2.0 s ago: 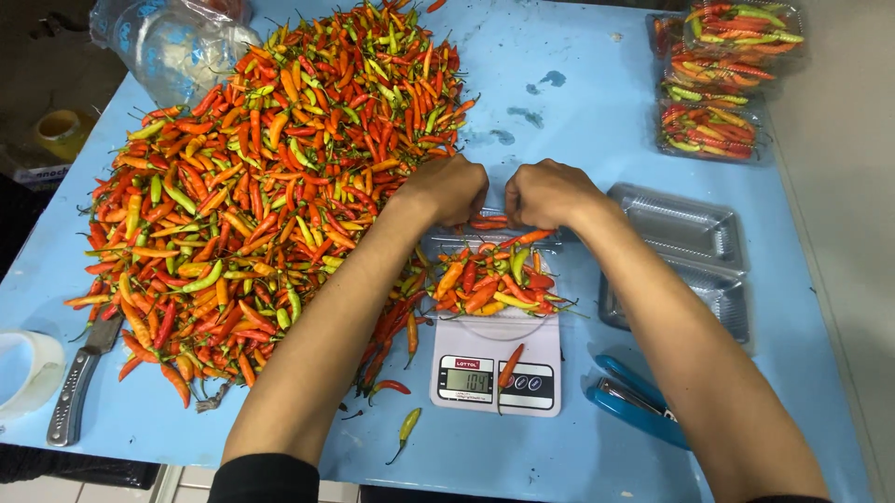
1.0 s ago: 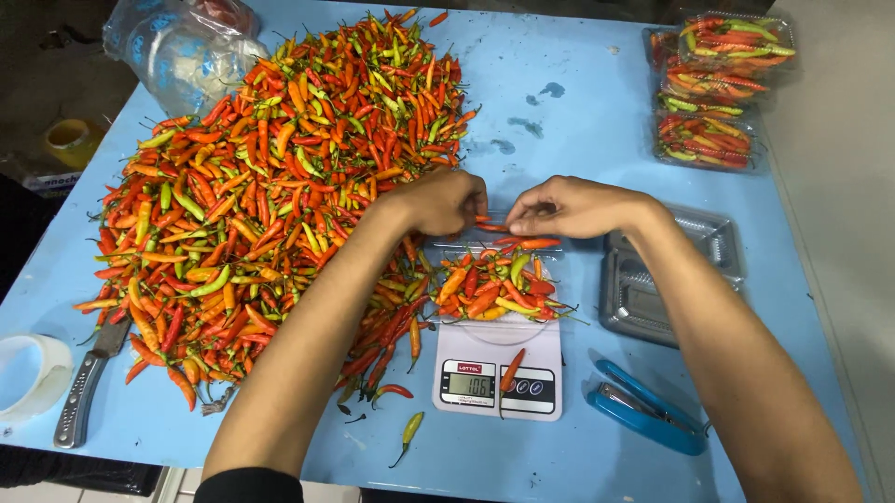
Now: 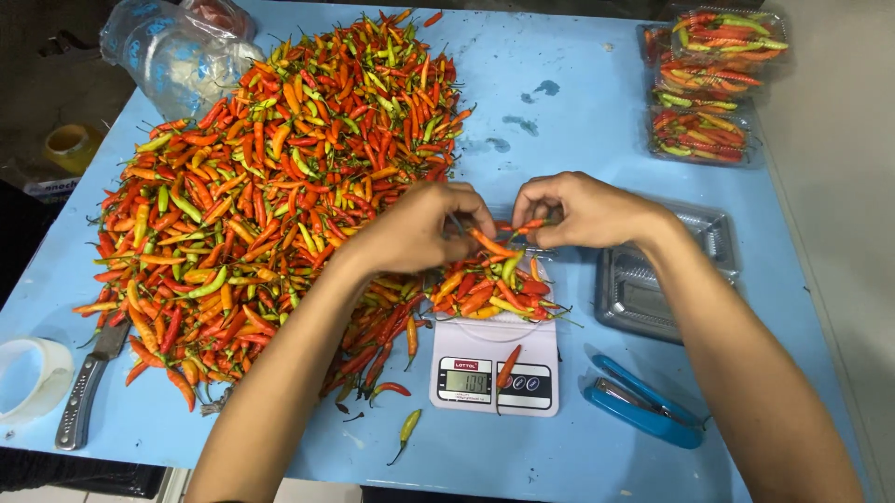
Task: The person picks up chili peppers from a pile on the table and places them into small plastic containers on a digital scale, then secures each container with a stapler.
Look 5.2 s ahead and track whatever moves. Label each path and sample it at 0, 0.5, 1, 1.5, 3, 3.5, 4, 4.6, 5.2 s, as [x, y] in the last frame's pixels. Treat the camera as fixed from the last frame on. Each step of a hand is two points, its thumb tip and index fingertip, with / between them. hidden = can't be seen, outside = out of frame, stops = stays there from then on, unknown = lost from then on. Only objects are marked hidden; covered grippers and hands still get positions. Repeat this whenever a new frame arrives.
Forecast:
yellow-green chili pepper: [408, 425] [408, 425] [408, 425] [408, 425] hidden [412, 412] [502, 267] hidden hidden
orange-red chili pepper with long stem: [509, 366] [509, 366] [509, 366] [509, 366] [509, 366] [509, 366] [503, 372] [493, 380] hidden
left hand: [474, 247]/[494, 236] [488, 239]/[500, 230] [480, 224]/[491, 221] [475, 223]/[489, 220] [434, 419]/[404, 393] [415, 419]/[412, 406] [507, 252]/[498, 248] [475, 245]/[474, 231] [439, 279]/[444, 272]
right hand: [532, 242]/[521, 232] [538, 285]/[531, 271] [567, 252]/[556, 238] [569, 245]/[558, 232] [499, 343]/[507, 330] [531, 323]/[528, 317] [508, 352]/[507, 344] [492, 358]/[500, 351] [535, 274]/[540, 283]

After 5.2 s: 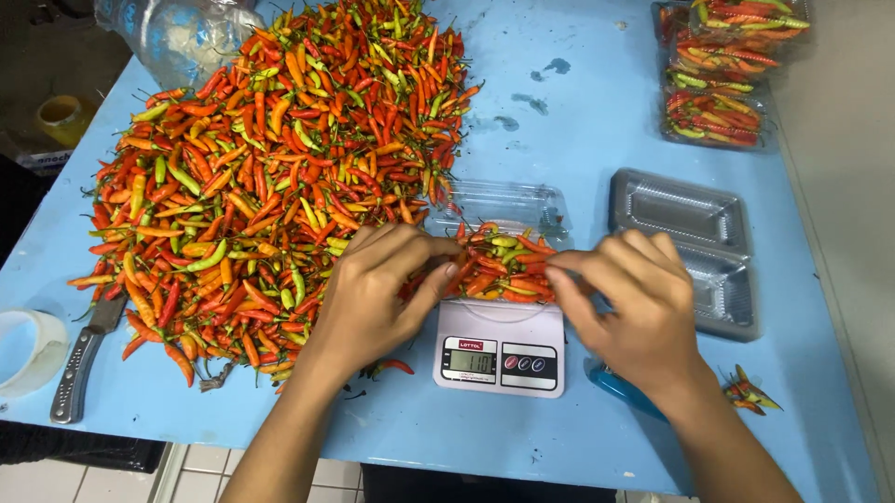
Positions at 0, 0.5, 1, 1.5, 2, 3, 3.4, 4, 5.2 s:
slender orange chili pepper: hidden [463, 281] [463, 281] [466, 283] [429, 263] hidden hidden hidden hidden
left hand: [453, 263]/[458, 256] [431, 260]/[431, 260] [459, 304]/[434, 282] [444, 308]/[451, 290] [389, 273]/[410, 251] [472, 257]/[433, 283] [458, 252]/[421, 287] [377, 201]/[381, 186] [381, 213]/[371, 201]
right hand: [553, 260]/[557, 270] [627, 259]/[625, 265] [627, 261]/[628, 267] [622, 265]/[618, 272] [620, 261]/[616, 270] [630, 258]/[630, 264] stops

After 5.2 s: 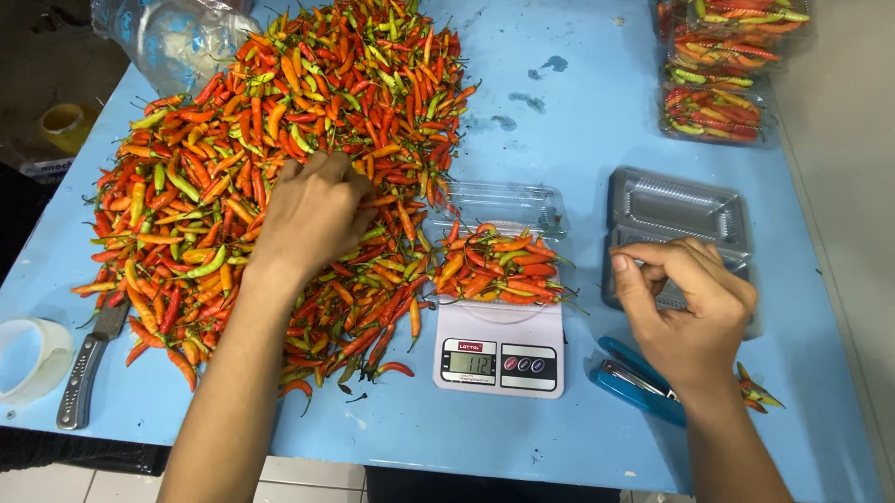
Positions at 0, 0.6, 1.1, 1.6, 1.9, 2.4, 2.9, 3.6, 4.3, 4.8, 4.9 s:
left hand: [376, 210]/[365, 199] [470, 243]/[455, 232] [491, 273]/[481, 289] [418, 316]/[393, 333] [422, 312]/[391, 334] [415, 205]/[423, 202] [422, 203]/[427, 201] [410, 183]/[430, 181] [461, 218]/[454, 220] [503, 305]/[505, 240] [502, 309]/[504, 241]
right hand: [622, 251]/[622, 257] [626, 249]/[626, 258] [623, 252]/[624, 258] [634, 250]/[631, 258] [633, 251]/[630, 257] [604, 207]/[608, 185] [587, 200]/[588, 184] [615, 186]/[584, 184] [575, 312]/[569, 284] [572, 306]/[565, 289] [570, 302]/[568, 288]

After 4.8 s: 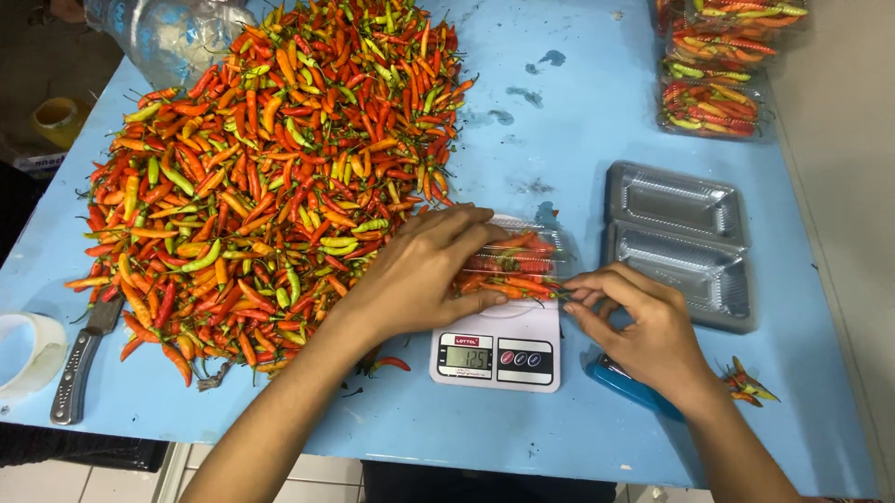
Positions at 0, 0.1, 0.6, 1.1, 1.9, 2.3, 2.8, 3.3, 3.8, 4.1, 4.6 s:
blue stapler: [633, 386] [633, 386] [633, 386] [633, 386] [633, 386] [628, 378] [594, 365] [578, 364] [570, 365] stops
left hand: [502, 303]/[504, 238] [501, 307]/[503, 240] [502, 319]/[513, 248] [500, 306]/[519, 269] [498, 308]/[531, 294] [506, 307]/[527, 288] [504, 317]/[532, 302] [508, 314]/[519, 304] [508, 313]/[510, 311] [505, 313]/[511, 318] [503, 316]/[510, 320]
right hand: [571, 304]/[564, 287] [569, 300]/[567, 286] [566, 290]/[584, 277] [599, 284]/[594, 264] [566, 292]/[583, 246] [608, 399]/[632, 345] [600, 322]/[589, 350] [589, 317]/[567, 360] [578, 311]/[560, 357] [575, 309]/[559, 376] [569, 316]/[563, 354]

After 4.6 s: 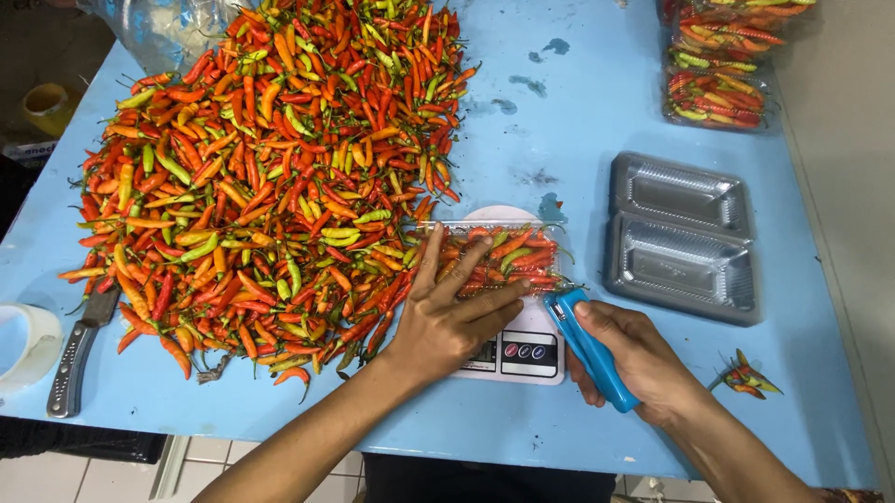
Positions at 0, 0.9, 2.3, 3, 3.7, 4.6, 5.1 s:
clear clamshell container of chilies: [494, 260] [498, 256] [509, 247] [505, 248] [506, 246] [515, 234] [514, 225]
blue stapler: [593, 349] [616, 363] [551, 371] [552, 366] [549, 366] [641, 359] [659, 370]
left hand: [513, 304]/[519, 307] [514, 308]/[533, 292] [486, 328]/[494, 316] [489, 333]/[499, 314] [484, 337]/[503, 323] [506, 328]/[504, 278] [490, 296]/[485, 226]
right hand: [577, 304]/[570, 342] [619, 316]/[579, 343] [537, 319]/[516, 356] [530, 315]/[513, 352] [522, 323]/[521, 355] [618, 371]/[641, 316] [632, 348]/[660, 298]

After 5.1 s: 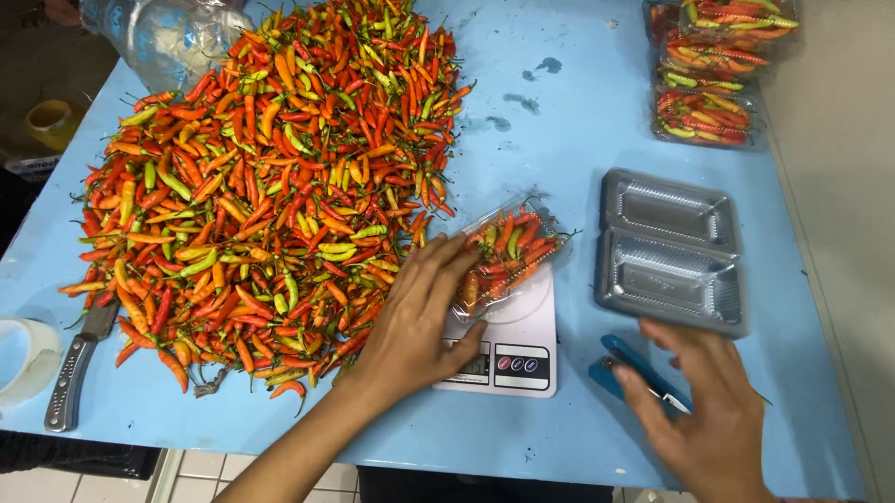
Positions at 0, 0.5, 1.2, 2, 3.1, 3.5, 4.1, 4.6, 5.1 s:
clear clamshell container of chilies: [501, 256] [496, 261] [725, 107] [736, 99] stops
empty clear clamshell container: [670, 247] [670, 247] [670, 247] [670, 247] [677, 255] [688, 242] [690, 247] [734, 228] [561, 221]
left hand: [480, 320]/[475, 253] [453, 298]/[417, 245] [671, 107]/[653, 94] [683, 102]/[686, 79] [636, 205]/[613, 195] [626, 180]/[626, 165] [641, 175]/[634, 182] [654, 207]/[654, 214] [491, 210]/[492, 213]
right hand: [620, 372]/[647, 324] [556, 230]/[559, 206] [782, 122]/[786, 111] [789, 118]/[789, 108] [726, 245]/[737, 236] [745, 231]/[760, 236] [750, 228]/[748, 231] [811, 212]/[782, 219] [637, 233]/[639, 221]

